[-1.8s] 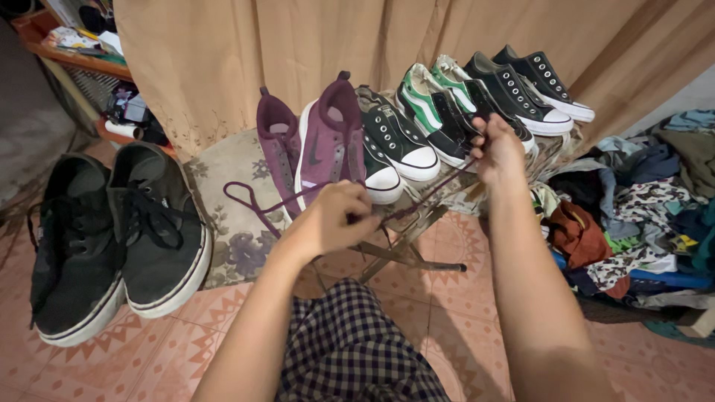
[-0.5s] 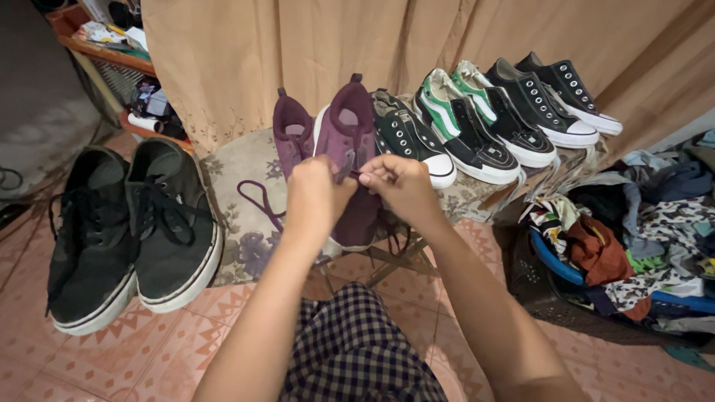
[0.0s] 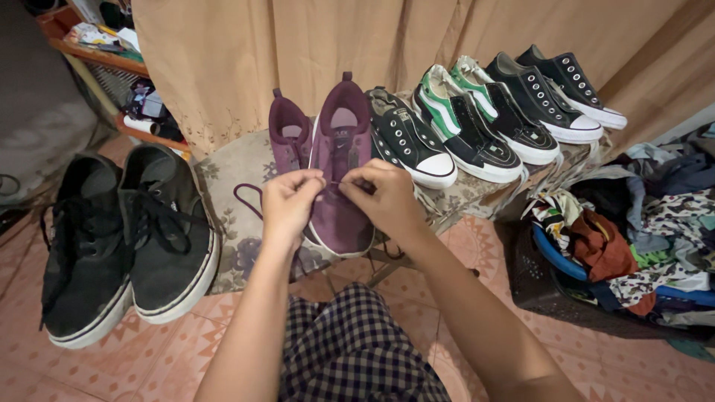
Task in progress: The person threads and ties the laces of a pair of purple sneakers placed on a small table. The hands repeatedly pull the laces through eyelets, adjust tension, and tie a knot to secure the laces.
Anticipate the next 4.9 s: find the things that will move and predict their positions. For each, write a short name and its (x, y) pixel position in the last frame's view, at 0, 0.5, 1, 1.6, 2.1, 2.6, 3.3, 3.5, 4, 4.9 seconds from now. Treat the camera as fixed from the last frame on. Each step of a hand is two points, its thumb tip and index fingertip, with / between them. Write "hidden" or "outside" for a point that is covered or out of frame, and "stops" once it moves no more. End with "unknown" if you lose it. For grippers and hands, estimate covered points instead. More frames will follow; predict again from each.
purple sneaker: (341, 168) (343, 168) (346, 168) (348, 168) (355, 166) (352, 164) (346, 158) (344, 158) (348, 158) (342, 156)
purple shoelace: (332, 183) (334, 183) (313, 194) (323, 184) (335, 183) (305, 164) (314, 160) (314, 165) (340, 165) (325, 173)
left hand: (322, 179)/(325, 172) (326, 185)/(328, 177) (283, 165)/(285, 167) (286, 157)/(292, 157) (328, 170)/(318, 159) (218, 148)/(216, 148) (270, 155)/(267, 153) (264, 161)/(262, 152) (334, 156)/(327, 169) (321, 184)/(310, 181)
right hand: (343, 188)/(346, 182) (341, 187)/(344, 183) (353, 171)/(350, 170) (371, 168)/(365, 168) (395, 161)/(388, 147) (391, 166)/(378, 167) (384, 152)/(374, 149) (378, 157)/(371, 149) (377, 163)/(372, 157) (368, 174)/(363, 153)

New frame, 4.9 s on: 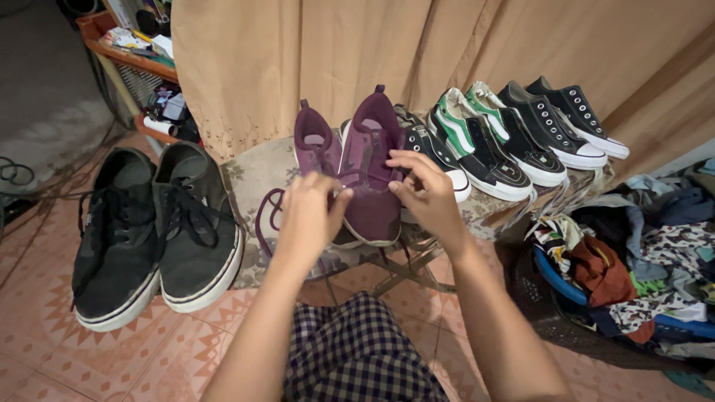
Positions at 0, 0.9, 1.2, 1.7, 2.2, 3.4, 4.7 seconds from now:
purple shoelace: (352, 184) (370, 190) (387, 192) (364, 188) (364, 187) (385, 178) (397, 185)
left hand: (348, 195)/(337, 192) (345, 173)/(338, 194) (380, 193)/(386, 196) (317, 182)/(315, 183) (295, 175)/(282, 160) (381, 175)/(378, 173) (389, 178)/(390, 179)
right hand: (393, 188)/(391, 168) (463, 177)/(464, 197) (407, 189)/(409, 207) (411, 195)/(404, 199) (417, 186)/(413, 193) (396, 169)/(405, 180) (410, 181)/(408, 187)

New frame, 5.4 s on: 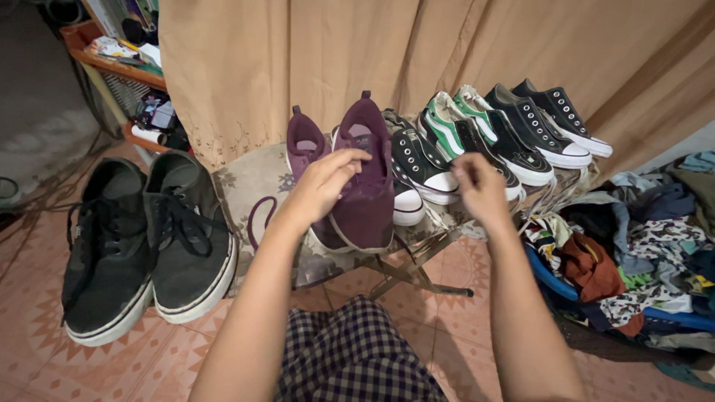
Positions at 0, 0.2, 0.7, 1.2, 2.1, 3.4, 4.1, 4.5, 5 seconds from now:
purple sneaker: (363, 176) (360, 177) (364, 175) (364, 174) (371, 176) (449, 173) (450, 173) (442, 174) (442, 175)
purple shoelace: (385, 184) (376, 188) (390, 183) (371, 187) (377, 185) (458, 183) (461, 182) (451, 176) (462, 185)
left hand: (352, 169)/(364, 159) (345, 168)/(361, 157) (343, 169)/(357, 154) (348, 177)/(346, 172) (362, 188)/(355, 174) (448, 178)/(447, 173) (455, 177)/(452, 171) (429, 165)/(426, 157) (429, 170)/(431, 152)
right hand: (462, 167)/(459, 165) (399, 184)/(403, 180) (451, 185)/(454, 185) (400, 178)/(401, 174) (398, 189)/(403, 176) (477, 183)/(479, 177) (481, 173)/(479, 182) (477, 170)/(475, 179) (493, 179)/(484, 193)

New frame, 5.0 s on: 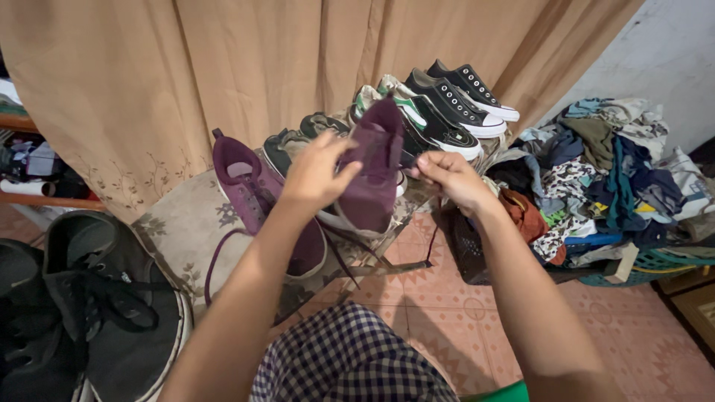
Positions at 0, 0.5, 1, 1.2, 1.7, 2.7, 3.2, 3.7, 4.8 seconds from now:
purple sneaker: (372, 168) (366, 170) (309, 172) (297, 198) (287, 205) (284, 197) stops
purple shoelace: (393, 172) (380, 161) (324, 171) (313, 192) (333, 168) (312, 204) (299, 195) (279, 207) (268, 194)
left hand: (358, 166)/(356, 147) (356, 154)/(351, 126) (291, 160)/(278, 138) (291, 189)/(276, 158) (310, 166)/(303, 176) (307, 209)/(307, 222) (288, 191)/(272, 186) (271, 203)/(268, 192) (194, 185)/(204, 183)
right hand: (420, 160)/(414, 175) (392, 152)/(392, 153) (343, 148)/(330, 144) (322, 167)/(322, 169) (348, 126)/(349, 145) (391, 145)/(385, 123) (312, 187)/(312, 176) (284, 203)/(288, 197) (314, 167)/(305, 171)

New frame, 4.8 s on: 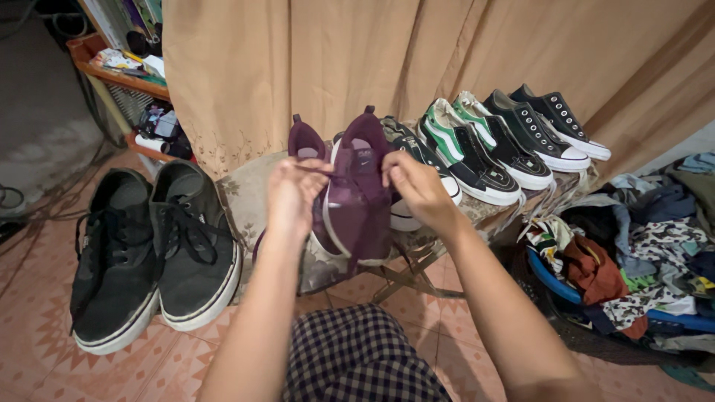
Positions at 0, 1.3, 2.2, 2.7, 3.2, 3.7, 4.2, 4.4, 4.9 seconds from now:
purple shoelace: (346, 188) (352, 188) (360, 191) (362, 199) (369, 200) (383, 192) (363, 179) (384, 179) (385, 181)
left hand: (291, 166)/(299, 166) (315, 173)/(305, 150) (345, 182)/(341, 172) (356, 216)/(344, 218) (354, 182)/(361, 183) (365, 189)/(353, 177) (320, 169)/(319, 163) (380, 182)/(384, 166) (373, 187)/(376, 178)
right hand: (395, 170)/(386, 172) (409, 176)/(405, 169) (395, 185)/(395, 174) (377, 236)/(386, 217) (385, 226)/(370, 238) (425, 189)/(420, 199) (409, 179)/(403, 179) (395, 176)/(396, 168) (393, 178)/(404, 186)

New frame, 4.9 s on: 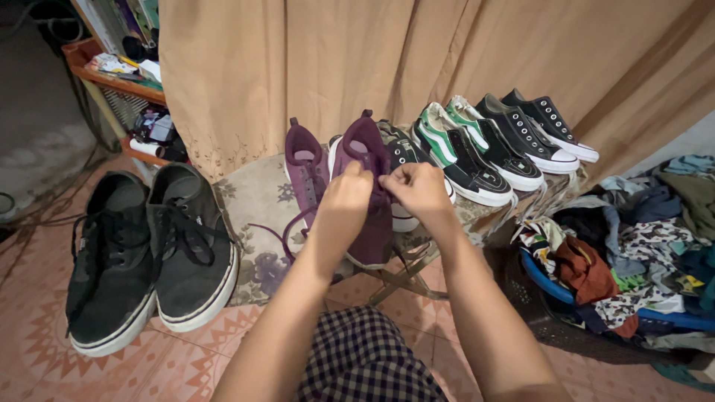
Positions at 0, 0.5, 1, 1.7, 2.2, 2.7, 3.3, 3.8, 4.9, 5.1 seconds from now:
purple sneaker: (363, 190) (362, 189) (359, 189) (359, 189) (358, 197) (358, 194) (367, 193) (362, 202) (378, 187) (379, 191)
purple shoelace: (377, 184) (382, 189) (384, 186) (380, 193) (384, 199) (385, 190) (370, 196) (371, 198) (380, 192) (380, 197)
left hand: (365, 190)/(368, 181) (376, 180)/(375, 181) (377, 183)/(378, 182) (375, 212)/(361, 185) (372, 221)/(357, 189) (371, 223)/(354, 193) (353, 194)/(348, 191) (352, 198)/(340, 178) (349, 186)/(349, 194) (363, 190)/(361, 201)
right hand: (385, 181)/(396, 189) (392, 180)/(387, 185) (391, 185)/(389, 188) (390, 179)/(388, 184) (467, 162)/(466, 162) (425, 169)/(422, 172) (391, 190)/(397, 185) (386, 195)/(388, 191) (434, 185)/(434, 179) (403, 183)/(406, 174)

